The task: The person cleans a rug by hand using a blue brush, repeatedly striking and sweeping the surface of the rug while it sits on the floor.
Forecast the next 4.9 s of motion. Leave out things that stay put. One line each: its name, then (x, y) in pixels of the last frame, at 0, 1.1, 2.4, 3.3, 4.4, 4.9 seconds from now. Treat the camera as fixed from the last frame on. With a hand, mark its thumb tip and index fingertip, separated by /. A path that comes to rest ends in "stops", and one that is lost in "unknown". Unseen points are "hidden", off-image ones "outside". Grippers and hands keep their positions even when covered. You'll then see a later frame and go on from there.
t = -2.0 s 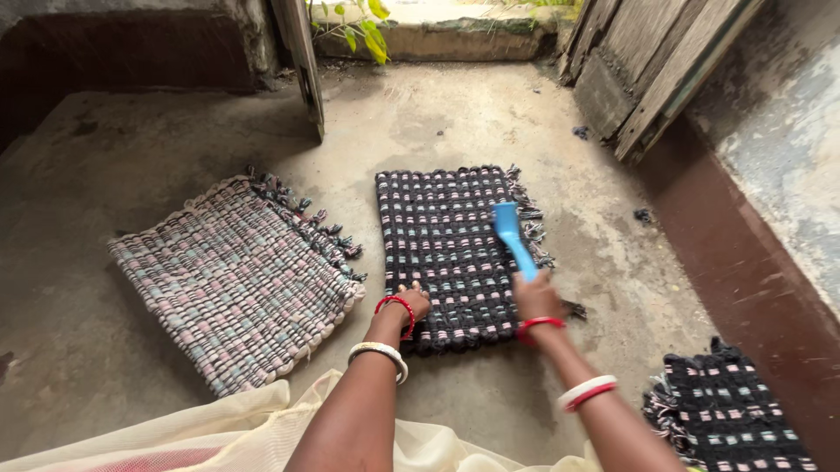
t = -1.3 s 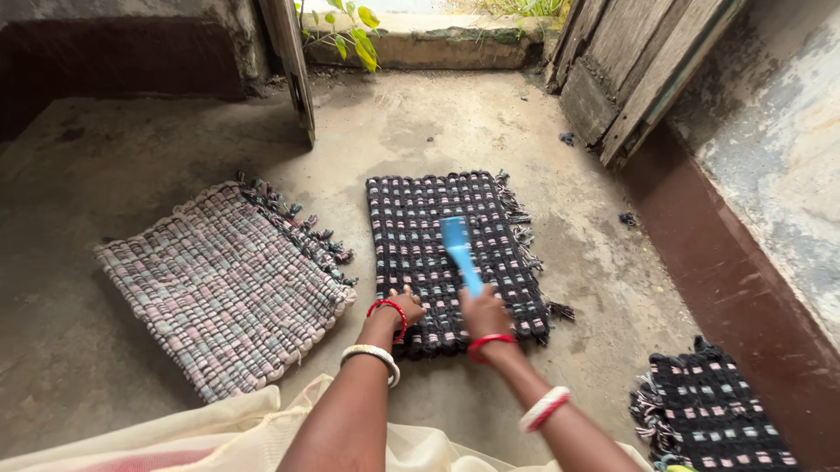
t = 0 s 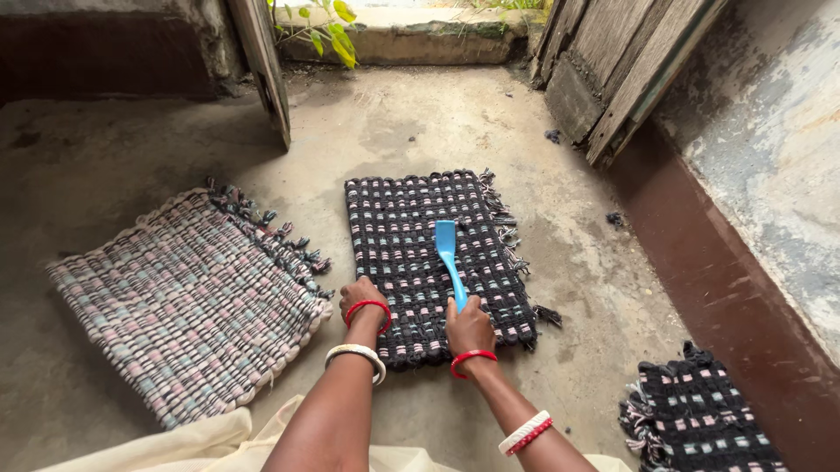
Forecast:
blue plastic brush: (451, 267) (483, 278) (434, 266) (455, 268) (415, 284) (461, 277)
black checkered woven rug: (434, 266) (441, 232) stops
left hand: (364, 285)/(359, 291) (412, 321)/(402, 291) (408, 325)/(399, 294) (407, 332)/(400, 299) (412, 329)/(400, 296) (413, 328)/(400, 295)
right hand: (452, 300)/(470, 309) (484, 309)/(508, 315) (437, 298)/(461, 301) (475, 299)/(494, 299) (431, 325)/(451, 324) (463, 313)/(487, 316)

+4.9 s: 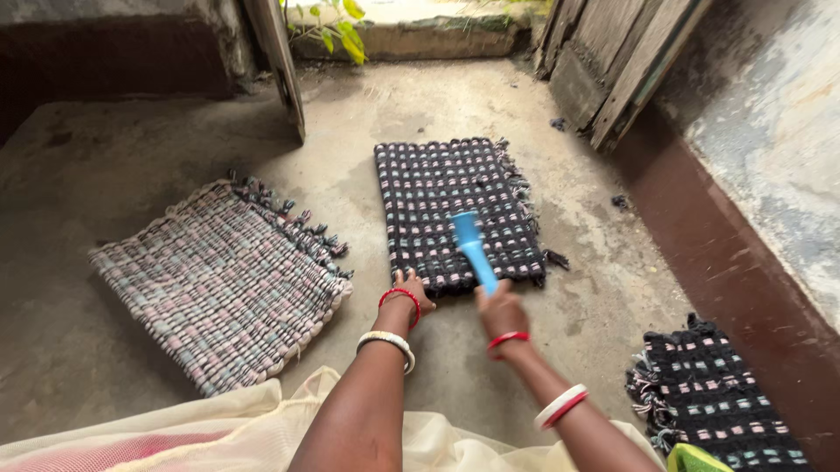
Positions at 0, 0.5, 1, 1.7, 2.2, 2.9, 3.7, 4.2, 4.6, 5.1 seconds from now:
blue plastic brush: (476, 256) (512, 243) (527, 244) (526, 258) (542, 261) (527, 259) (461, 251) (491, 238) (481, 233) (428, 251)
right hand: (479, 289)/(502, 292) (519, 272)/(540, 278) (530, 272)/(547, 280) (535, 291)/(556, 295) (550, 293)/(570, 300) (536, 291)/(555, 295) (470, 280)/(490, 285) (491, 263)/(511, 270) (496, 258)/(516, 264) (447, 281)/(465, 281)

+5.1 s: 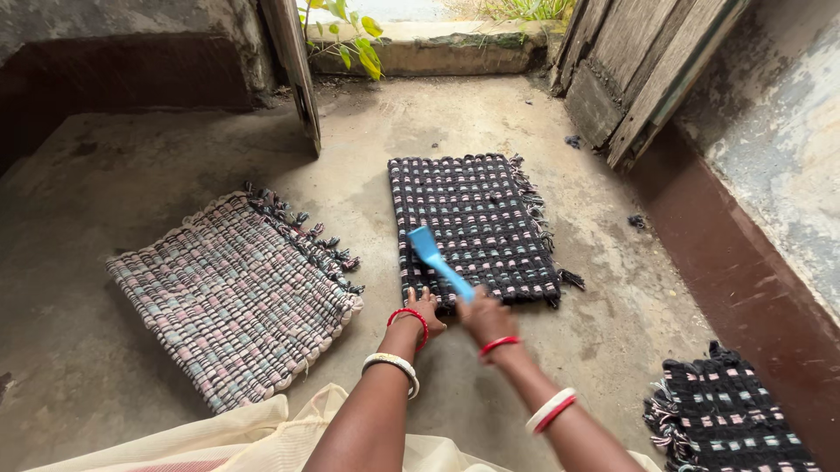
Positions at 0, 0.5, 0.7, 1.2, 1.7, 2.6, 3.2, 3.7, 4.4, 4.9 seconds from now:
blue plastic brush: (442, 267) (440, 269) (473, 258) (437, 270) (455, 270) (495, 256) (494, 266) (448, 269) (482, 262) (445, 267)
right hand: (461, 299)/(479, 299) (458, 299)/(480, 301) (488, 285)/(511, 291) (454, 300)/(474, 302) (463, 304)/(484, 307) (510, 282)/(529, 290) (512, 293)/(529, 299) (467, 297)/(486, 302) (497, 290)/(518, 293) (462, 300)/(480, 301)

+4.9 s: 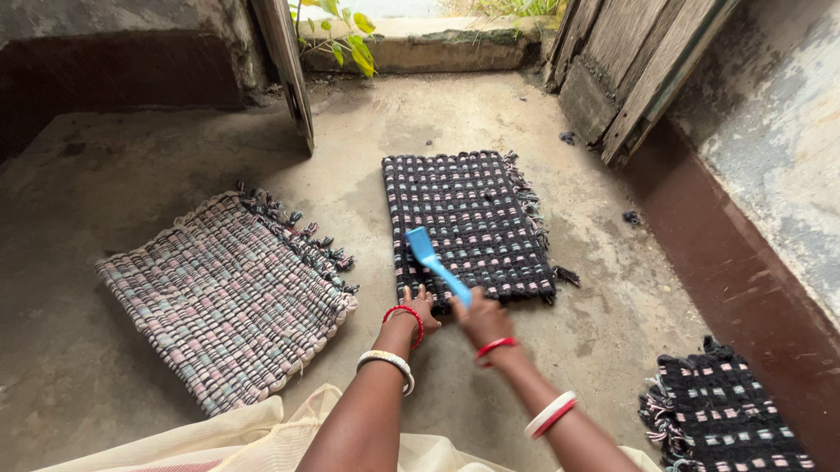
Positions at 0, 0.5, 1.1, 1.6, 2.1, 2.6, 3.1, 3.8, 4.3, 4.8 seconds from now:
blue plastic brush: (438, 267) (432, 273) (426, 278) (471, 269) (512, 259) (513, 261) (467, 273) (495, 265) (429, 279) (432, 278)
right hand: (456, 300)/(474, 301) (443, 311)/(461, 307) (446, 312)/(465, 314) (471, 301)/(493, 307) (519, 288)/(538, 297) (519, 287)/(536, 296) (488, 303)/(506, 309) (512, 296)/(532, 301) (451, 312)/(470, 314) (449, 317)/(468, 319)

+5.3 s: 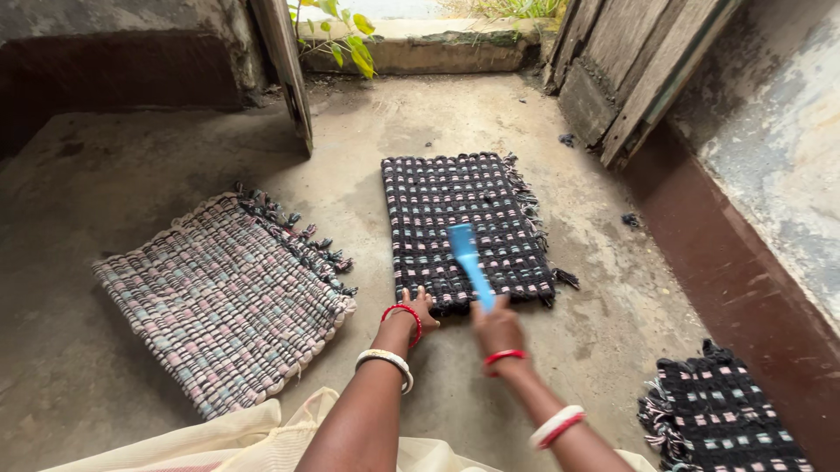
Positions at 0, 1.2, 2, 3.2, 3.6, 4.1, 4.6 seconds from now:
blue plastic brush: (472, 270) (489, 266) (425, 274) (427, 270) (504, 242) (500, 249) (529, 243)
left hand: (434, 326)/(430, 295) (433, 327)/(428, 296) (437, 318)/(428, 294) (414, 286)/(416, 274) (414, 269)/(407, 249) (401, 236)/(392, 243) (460, 280)/(434, 255)
right hand: (477, 302)/(498, 307) (491, 296)/(510, 303) (441, 309)/(459, 310) (451, 299)/(470, 303) (513, 272)/(531, 280) (511, 275)/(527, 285) (536, 268)/(551, 278)

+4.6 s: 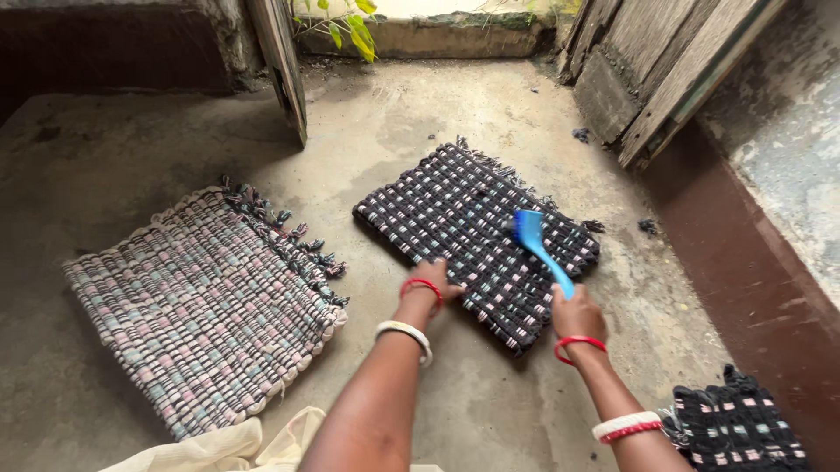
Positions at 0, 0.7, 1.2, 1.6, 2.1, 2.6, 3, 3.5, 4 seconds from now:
blue plastic brush: (545, 256) (569, 266) (533, 265) (465, 272) (530, 263) (559, 252) (417, 252) (420, 250) (481, 246)
black checkered woven rug: (478, 241) (482, 240) (487, 257) (494, 262) (506, 275) (499, 275) stops
left hand: (464, 293)/(437, 261) (434, 262)/(438, 257) (439, 317)/(436, 291) (418, 313)/(402, 285) (427, 345)/(406, 292) (425, 340)/(407, 280) (425, 344)/(404, 276) (423, 334)/(422, 277) (474, 341)/(456, 302)
right hand: (550, 285)/(566, 296) (571, 300)/(588, 314) (548, 299)/(570, 305) (479, 309)/(506, 312) (527, 294)/(551, 304) (553, 279)/(575, 289) (427, 285)/(447, 287) (436, 280)/(457, 284) (484, 275)/(505, 281)

